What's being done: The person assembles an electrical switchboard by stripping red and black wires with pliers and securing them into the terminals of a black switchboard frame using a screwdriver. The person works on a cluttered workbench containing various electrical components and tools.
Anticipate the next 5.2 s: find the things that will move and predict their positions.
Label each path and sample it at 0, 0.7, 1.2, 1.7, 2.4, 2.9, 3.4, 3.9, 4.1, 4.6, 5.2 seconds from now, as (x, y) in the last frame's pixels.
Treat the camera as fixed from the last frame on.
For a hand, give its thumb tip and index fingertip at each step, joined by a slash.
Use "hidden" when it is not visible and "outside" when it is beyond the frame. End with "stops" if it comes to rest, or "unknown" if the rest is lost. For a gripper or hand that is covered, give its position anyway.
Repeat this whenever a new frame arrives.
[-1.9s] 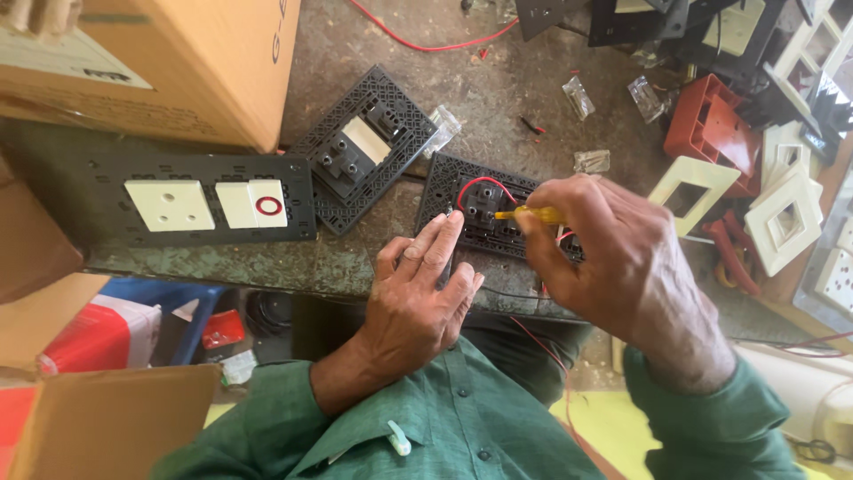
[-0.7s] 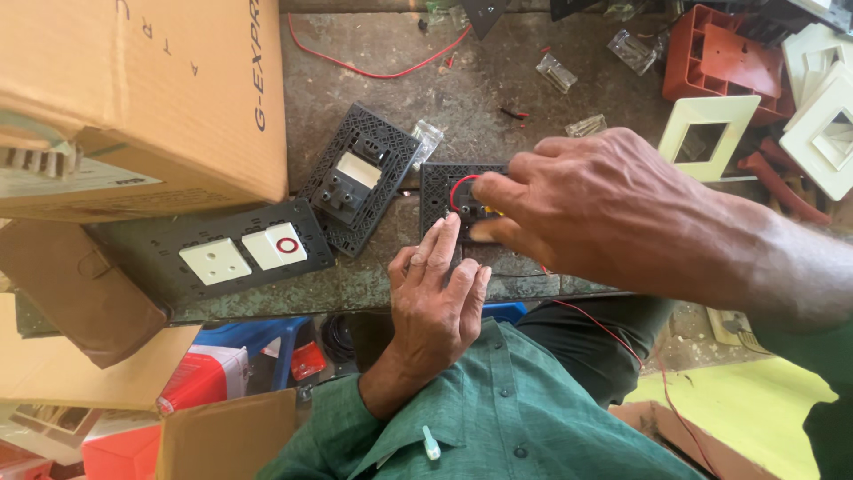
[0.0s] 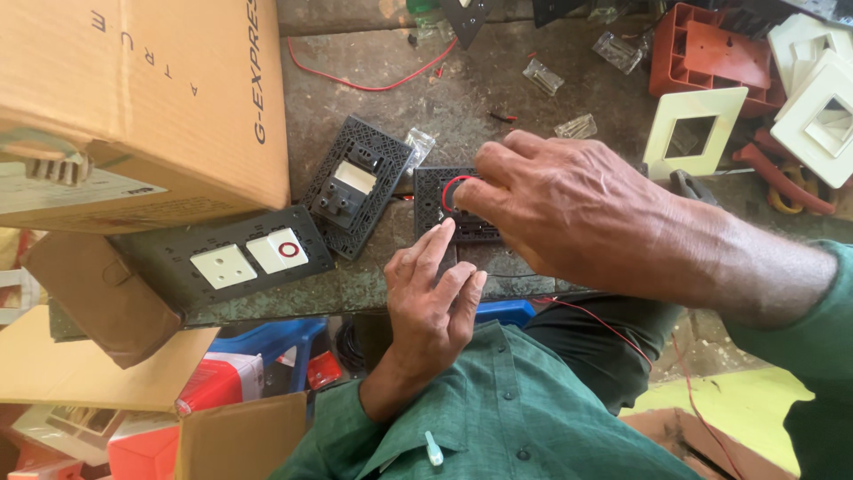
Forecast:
yellow screwdriver: (531, 230) (618, 263) (522, 308) (511, 309) (538, 287) (539, 241) (575, 229) (571, 225) (580, 218) (567, 220) (539, 246)
long black switchboard frame: (460, 205) (547, 198) (547, 198) (547, 198) (547, 198) (548, 192) (551, 188) (550, 186) (551, 187) (553, 186) (518, 190)
black wire: (517, 275) (511, 295) (496, 279) (486, 291) (502, 255) (531, 292) (529, 283) (528, 282) (531, 280) (526, 280) (500, 237)
left hand: (482, 278)/(472, 265) (506, 305)/(500, 303) (486, 284)/(483, 277) (478, 285)/(475, 285) (488, 247)/(478, 244) (487, 226)/(472, 137) (484, 228)/(475, 153) (482, 229)/(476, 156) (484, 229)/(477, 157) (488, 222)/(477, 156) (474, 194)/(453, 149)
right hand: (508, 228)/(472, 192) (598, 268)/(594, 226) (477, 325)/(505, 266) (477, 318)/(489, 286) (515, 269)/(524, 260) (537, 241)/(534, 213) (527, 228)/(521, 200) (522, 224)/(520, 206) (535, 222)/(527, 201) (521, 219)/(519, 201) (513, 231)/(520, 216)

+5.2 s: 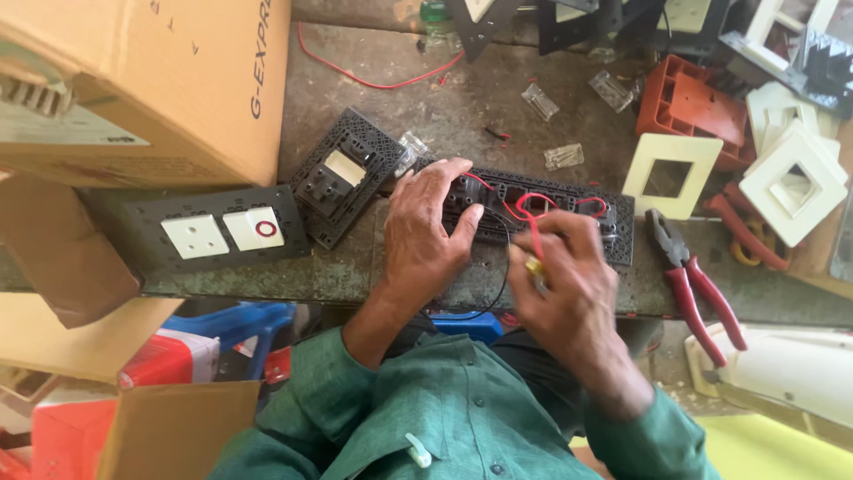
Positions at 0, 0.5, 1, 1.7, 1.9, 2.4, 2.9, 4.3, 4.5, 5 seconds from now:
yellow screwdriver: (536, 268) (739, 261) (609, 190) (552, 212) (512, 178) (501, 178) (478, 184) hidden hidden hidden
long black switchboard frame: (520, 211) (506, 206) (506, 204) (501, 201) (492, 202) (491, 204) (500, 203) (584, 242) (580, 240) (574, 240)
left hand: (477, 208)/(465, 162) (472, 208)/(456, 153) (473, 207)/(453, 149) (473, 207)/(453, 148) (473, 207)/(453, 148) (472, 206)/(453, 147) (473, 207)/(454, 150) (473, 215)/(470, 170) (470, 216)/(465, 172) (462, 214)/(454, 169)
right hand: (513, 250)/(521, 237) (693, 257)/(712, 221) (588, 198)/(597, 175) (555, 228)/(626, 183) (497, 189)/(548, 138) (482, 184)/(516, 128) (461, 194)/(467, 143) (474, 234)/(464, 188) (478, 235)/(480, 193) (497, 235)/(506, 188)

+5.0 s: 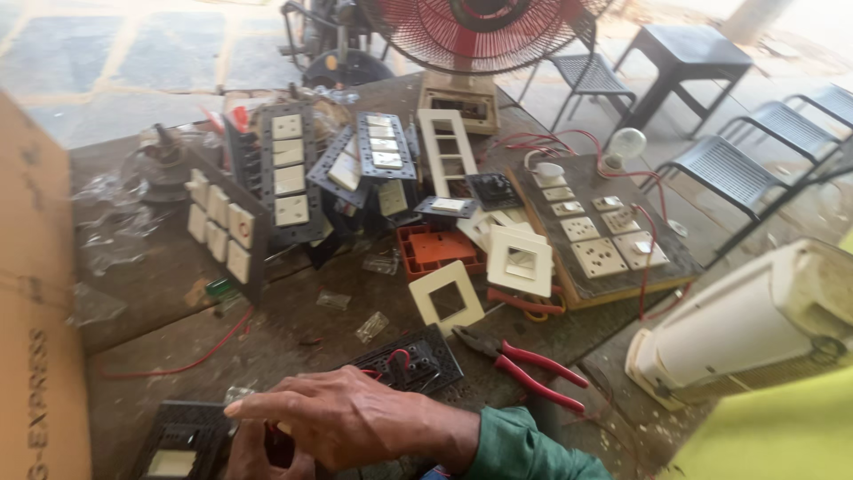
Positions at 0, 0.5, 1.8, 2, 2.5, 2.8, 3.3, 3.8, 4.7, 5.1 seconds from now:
yellow screwdriver: hidden hidden (255, 432) (268, 420) (264, 418) hidden hidden hidden (483, 325) (452, 330)
long black switchboard frame: (393, 371) (379, 377) (372, 374) (376, 370) (373, 363) (375, 363) (374, 361) (366, 366) (344, 362) (344, 362)
left hand: (303, 409)/(275, 381) (289, 423)/(262, 398) (292, 424)/(259, 398) (296, 417)/(251, 393) (299, 412)/(251, 381) (296, 414)/(245, 386) (297, 412)/(245, 385) (298, 415)/(250, 383) (309, 412)/(272, 396) outside
right hand: (284, 432)/(246, 408) (246, 438)/(212, 407) (260, 428)/(224, 397) (272, 422)/(227, 401) (272, 423)/(233, 391) (290, 424)/(226, 395) (289, 418)/(231, 391) (280, 425)/(234, 399) (479, 337)/(488, 303) (447, 339)/(447, 323)

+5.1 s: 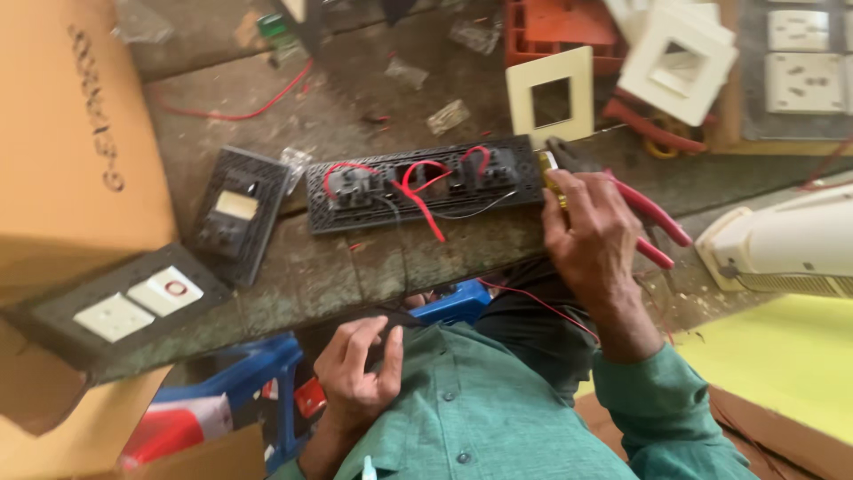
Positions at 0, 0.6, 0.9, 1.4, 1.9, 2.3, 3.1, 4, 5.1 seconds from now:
red-handled pliers: (626, 203) (561, 199) (565, 206) (509, 306) (362, 333) (381, 332) (415, 379) (493, 354) (424, 295)
black wire: (403, 260) (403, 260) (376, 263) (372, 272) (400, 268) (411, 259) (412, 261) (376, 235) (405, 254)
left hand: (396, 327)/(379, 318) (369, 349)/(365, 336) (320, 354)/(309, 341) (337, 316)/(324, 303) (367, 310)/(353, 298) (374, 312)/(358, 301) (396, 296)/(396, 264) (390, 260)/(388, 237) (429, 264)/(427, 252)
right hand: (547, 193)/(555, 172) (593, 205)/(614, 183) (590, 218)/(621, 192) (546, 331)/(522, 302) (441, 344)/(432, 314) (431, 352)/(435, 330) (462, 400)/(442, 378) (504, 407)/(476, 333) (469, 325)/(457, 305)

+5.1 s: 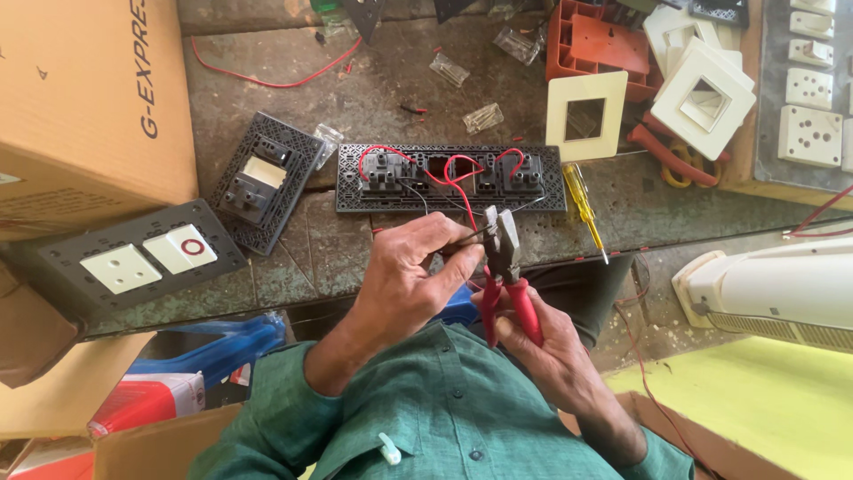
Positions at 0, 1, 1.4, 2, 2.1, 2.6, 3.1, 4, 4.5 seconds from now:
red-handled pliers: (505, 273) (494, 274) (487, 276) (479, 278) (474, 278) (471, 275) (541, 280) (576, 277) (661, 209)
black wire: (453, 240) (436, 218) (425, 219) (436, 213) (434, 211) (431, 212) (445, 226) stops
left hand: (477, 253)/(475, 241) (470, 263)/(468, 254) (465, 269)/(461, 262) (453, 261)/(456, 265) (448, 256)/(451, 266) (432, 246)/(429, 259) (418, 261)/(416, 230) (393, 251)/(394, 229) (440, 315)/(443, 298)
right hand: (497, 320)/(484, 300) (492, 311)/(503, 253) (485, 321)/(492, 260) (480, 321)/(485, 267) (478, 323)/(476, 279) (492, 312)/(463, 298) (556, 328)/(509, 281) (587, 318)/(544, 268) (660, 252)/(655, 229)

